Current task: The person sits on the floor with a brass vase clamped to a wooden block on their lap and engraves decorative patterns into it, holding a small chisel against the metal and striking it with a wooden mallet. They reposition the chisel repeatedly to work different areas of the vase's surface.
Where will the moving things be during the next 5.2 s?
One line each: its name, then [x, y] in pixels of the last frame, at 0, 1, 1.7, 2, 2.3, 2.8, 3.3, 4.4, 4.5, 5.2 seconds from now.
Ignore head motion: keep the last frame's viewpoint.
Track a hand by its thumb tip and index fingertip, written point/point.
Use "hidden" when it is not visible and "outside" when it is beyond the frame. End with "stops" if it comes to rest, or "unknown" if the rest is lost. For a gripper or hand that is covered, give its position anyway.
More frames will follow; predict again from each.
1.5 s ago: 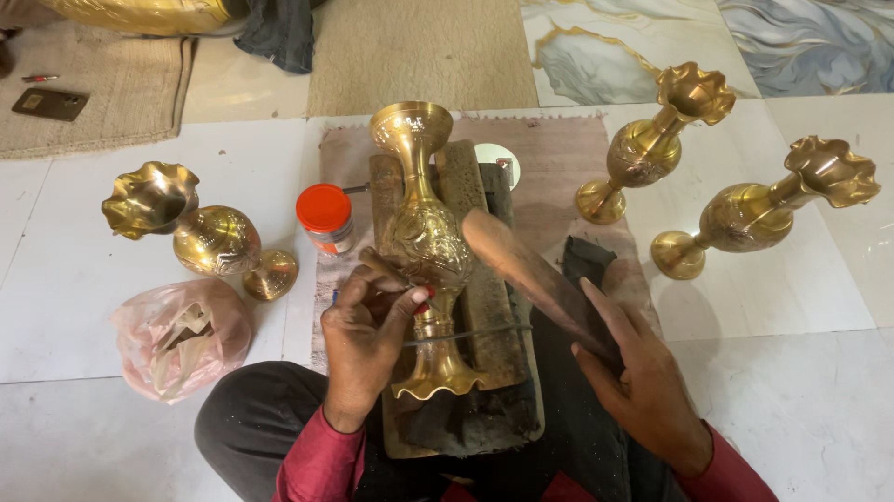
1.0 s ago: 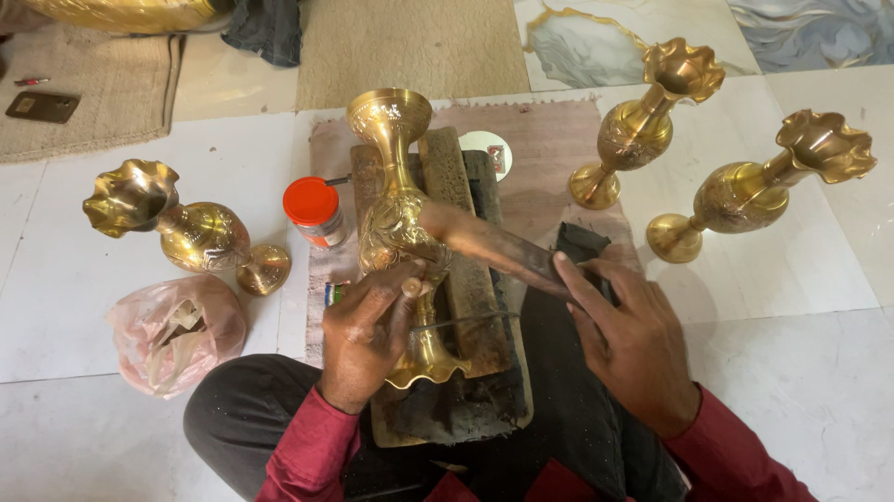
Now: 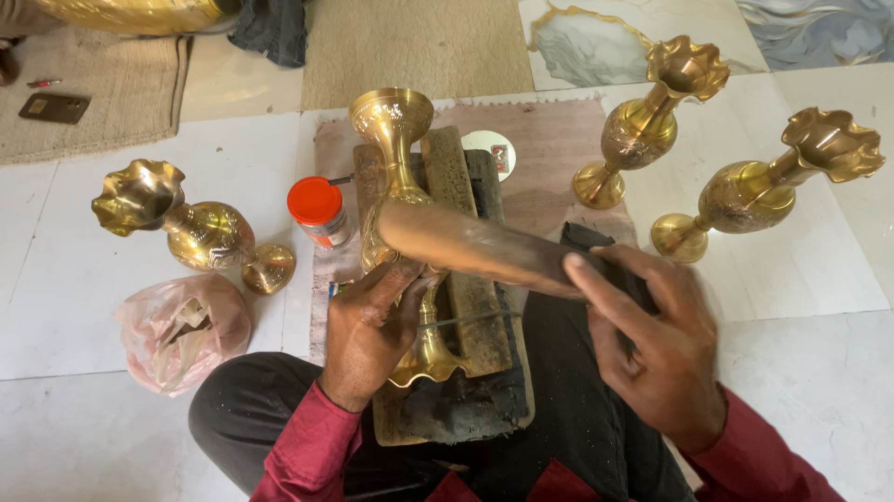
wooden mallet stick: [496, 252] [554, 295] [575, 242] [488, 246] [457, 250] [466, 254] [459, 250] [457, 245] [466, 252] [496, 280]
small engraving chisel: [422, 273] [465, 266] [455, 262] [418, 263] [393, 277] [392, 283] [363, 280] [383, 269] [383, 268] [415, 274]
left hand: [423, 288]/[425, 254] [452, 282]/[476, 252] [437, 279]/[458, 250] [415, 282]/[414, 247] [405, 287]/[399, 268] [390, 295]/[389, 277] [376, 291]/[361, 272] [385, 287]/[379, 252] [387, 288]/[382, 253] [402, 300]/[424, 267]
right hand: [598, 301]/[580, 262] [578, 355]/[586, 297] [583, 318]/[609, 259] [587, 311]/[552, 255] [579, 297]/[523, 253] [580, 306]/[530, 255] [559, 302]/[496, 247] [543, 304]/[528, 249] [561, 310]/[529, 259] [558, 339]/[530, 287]

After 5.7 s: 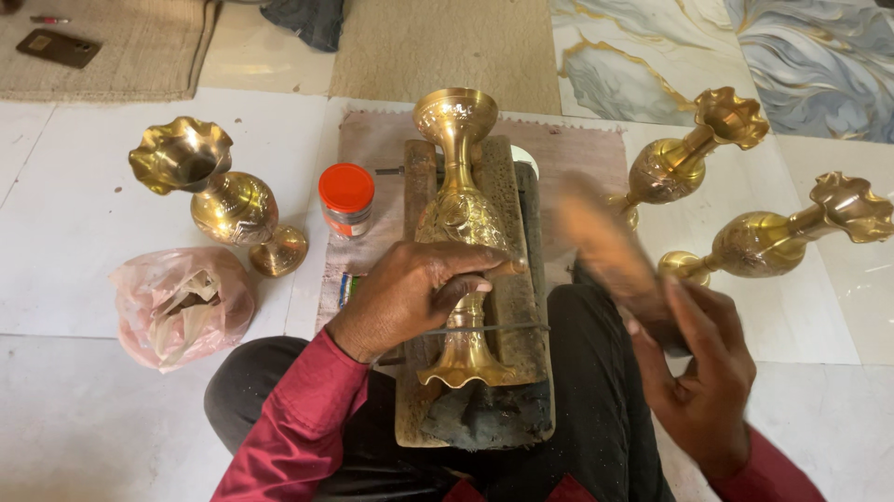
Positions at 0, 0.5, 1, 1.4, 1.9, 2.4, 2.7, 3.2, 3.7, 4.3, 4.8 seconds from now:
wooden mallet stick: [619, 265] [528, 246] [511, 251] [506, 245] [517, 247] [446, 259] [469, 255] [475, 254] [537, 268] [520, 253] [473, 254]
small engraving chisel: [496, 268] [463, 271] [429, 285] [417, 287] [402, 288] [406, 292] [408, 289] [420, 286] [450, 286] [445, 287] [422, 287]
left hand: [486, 292]/[505, 258] [468, 287]/[466, 256] [454, 292]/[444, 273] [432, 296]/[419, 271] [426, 295]/[401, 276] [428, 294]/[416, 280] [428, 292]/[422, 275] [437, 296]/[439, 274] [446, 303]/[457, 282] [432, 306]/[454, 279] [434, 302]/[440, 274]
right hand: [642, 325]/[673, 276] [631, 291]/[593, 241] [644, 305]/[565, 247] [622, 304]/[567, 243] [620, 304]/[551, 239] [576, 289]/[480, 243] [587, 289]/[497, 244] [601, 302]/[549, 244] [602, 324]/[609, 270] [621, 295]/[578, 247] [589, 274]/[550, 242]

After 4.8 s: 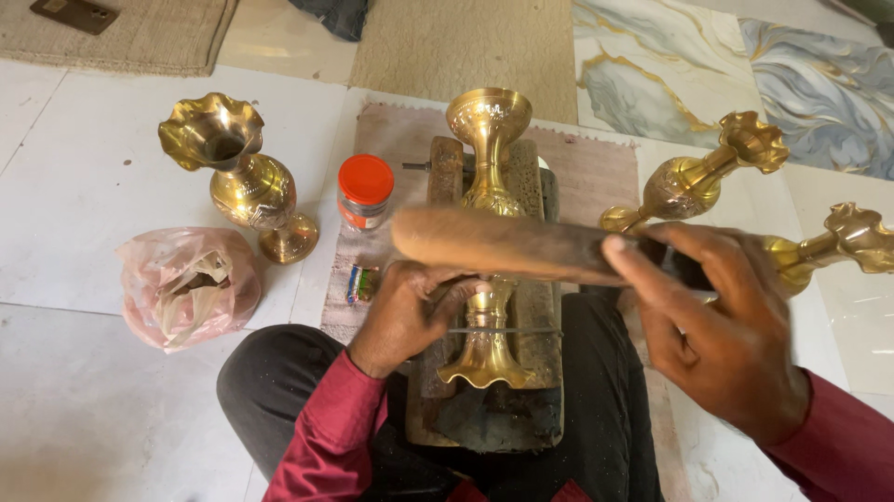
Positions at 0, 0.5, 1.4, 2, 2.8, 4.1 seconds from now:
wooden mallet stick: [531, 248] [482, 216] [492, 230] [584, 282] [613, 310] [634, 293]
small engraving chisel: [465, 278] [456, 263] [426, 270] [524, 293] [514, 288] [539, 281]
left hand: [475, 293]/[484, 266] [468, 282]/[464, 276] [454, 283]/[442, 278] [488, 304]/[535, 279] [498, 312]/[540, 290] [521, 300]/[552, 268]
right hand: [645, 277]/[619, 242] [623, 262]/[546, 198] [630, 280]/[556, 216] [644, 339]/[632, 290] [658, 349]/[673, 315] [666, 348]/[681, 296]

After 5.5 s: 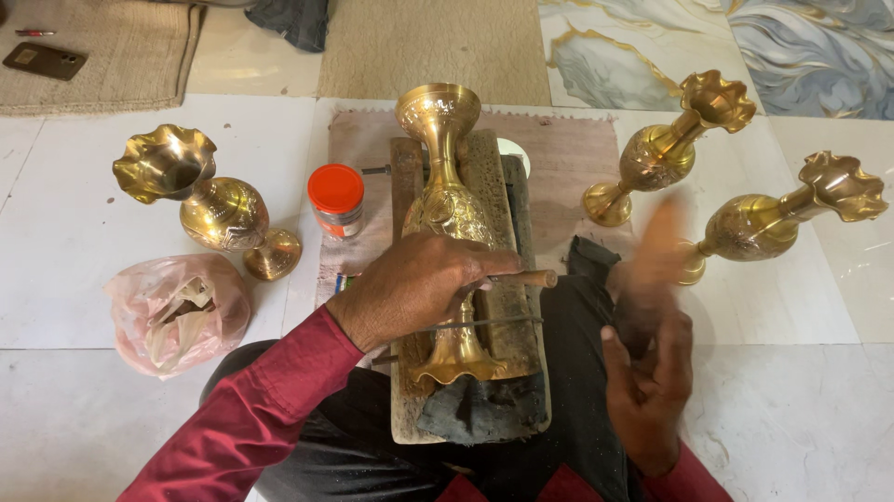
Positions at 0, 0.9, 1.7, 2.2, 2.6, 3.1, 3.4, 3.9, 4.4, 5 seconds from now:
wooden mallet stick: [650, 279] [619, 276] [589, 327] [657, 281] [661, 288] [615, 304] [572, 326] [641, 298] [625, 323] [569, 282]
small engraving chisel: [517, 279] [523, 270] [546, 276] [554, 280] [555, 274] [563, 270] [552, 271] [552, 271] [555, 281] [505, 263]
left hand: [480, 285]/[520, 267] [484, 286]/[529, 253] [510, 279]/[557, 264] [510, 272]/[560, 267] [509, 266]/[556, 260] [526, 279]/[565, 262] [503, 279]/[547, 259] [509, 277]/[554, 256] [508, 282]/[553, 273] [500, 285]/[519, 248]
right hand: [617, 333]/[667, 283] [604, 337]/[637, 283] [583, 365]/[596, 303] [607, 352]/[660, 305] [617, 350]/[667, 305] [602, 363]/[634, 307] [577, 369]/[583, 309] [616, 358]/[657, 310] [599, 380]/[637, 333] [597, 343]/[603, 291]

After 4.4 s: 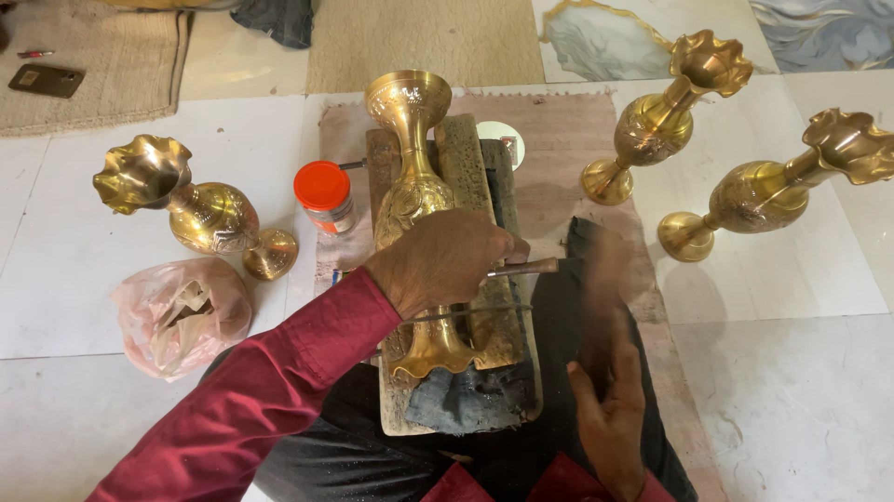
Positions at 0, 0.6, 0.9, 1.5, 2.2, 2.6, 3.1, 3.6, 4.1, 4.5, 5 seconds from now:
wooden mallet stick: [603, 307] [538, 268] [541, 249] [517, 243] [621, 207] [545, 235] [509, 241] [462, 243] [455, 237] [529, 215] [448, 233]
small engraving chisel: [521, 268] [458, 253] [469, 263] [451, 269] [476, 251] [475, 250] [427, 261] [407, 272] [410, 264] [431, 256] [388, 265]
left hand: [472, 272]/[519, 259] [456, 276]/[469, 237] [455, 278]/[475, 241] [454, 282]/[472, 246] [452, 276]/[477, 234] [435, 281]/[482, 231] [426, 278]/[431, 240] [417, 278]/[425, 252] [418, 279]/[428, 250] [412, 280]/[428, 248] [396, 277]/[380, 251]
right hand: [577, 368]/[616, 317] [570, 330]/[571, 275] [588, 303]/[584, 250] [598, 277]/[575, 233] [597, 278]/[629, 215] [583, 284]/[598, 228] [574, 292]/[556, 236] [575, 273]/[526, 239] [564, 267]/[534, 217] [552, 268]/[571, 208] [557, 264]/[486, 225]

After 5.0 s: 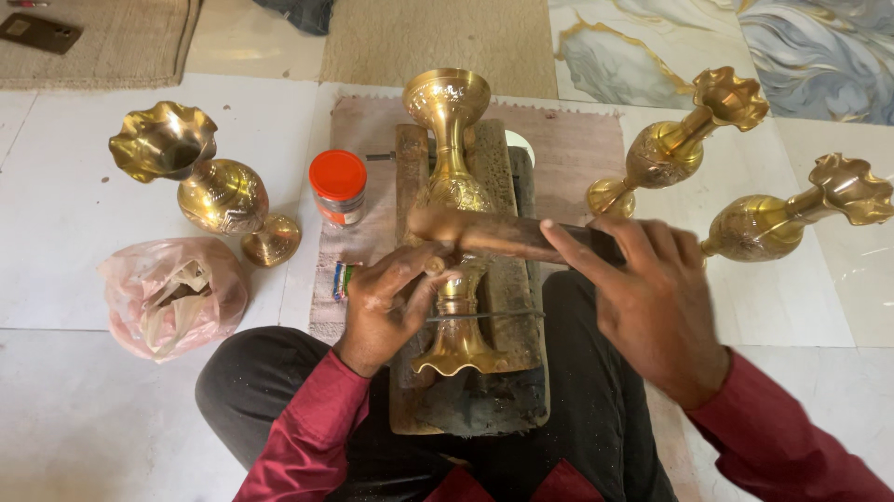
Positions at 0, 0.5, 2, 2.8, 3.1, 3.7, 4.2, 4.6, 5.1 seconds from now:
wooden mallet stick: [506, 236] [458, 232] [544, 240] [662, 237] [678, 232] [655, 263] [609, 261] [566, 278] [541, 254]
small engraving chisel: [439, 262] [418, 276] [489, 262] [512, 260] [513, 261] [510, 266] [508, 272] [485, 271] [466, 265]
left hand: [443, 275]/[435, 247] [439, 279]/[444, 257] [470, 285]/[492, 247] [478, 286]/[524, 241] [483, 288]/[525, 247] [485, 291]/[523, 254] [476, 293]/[521, 260] [473, 297]/[513, 262] [466, 285]/[466, 256]
right hand: [609, 275]/[551, 231] [573, 266]/[557, 199] [584, 295]/[582, 235] [624, 301]/[634, 254] [618, 308]/[649, 254] [637, 313]/[687, 269] [628, 316]/[658, 271] [617, 322]/[622, 282] [608, 313]/[593, 257]

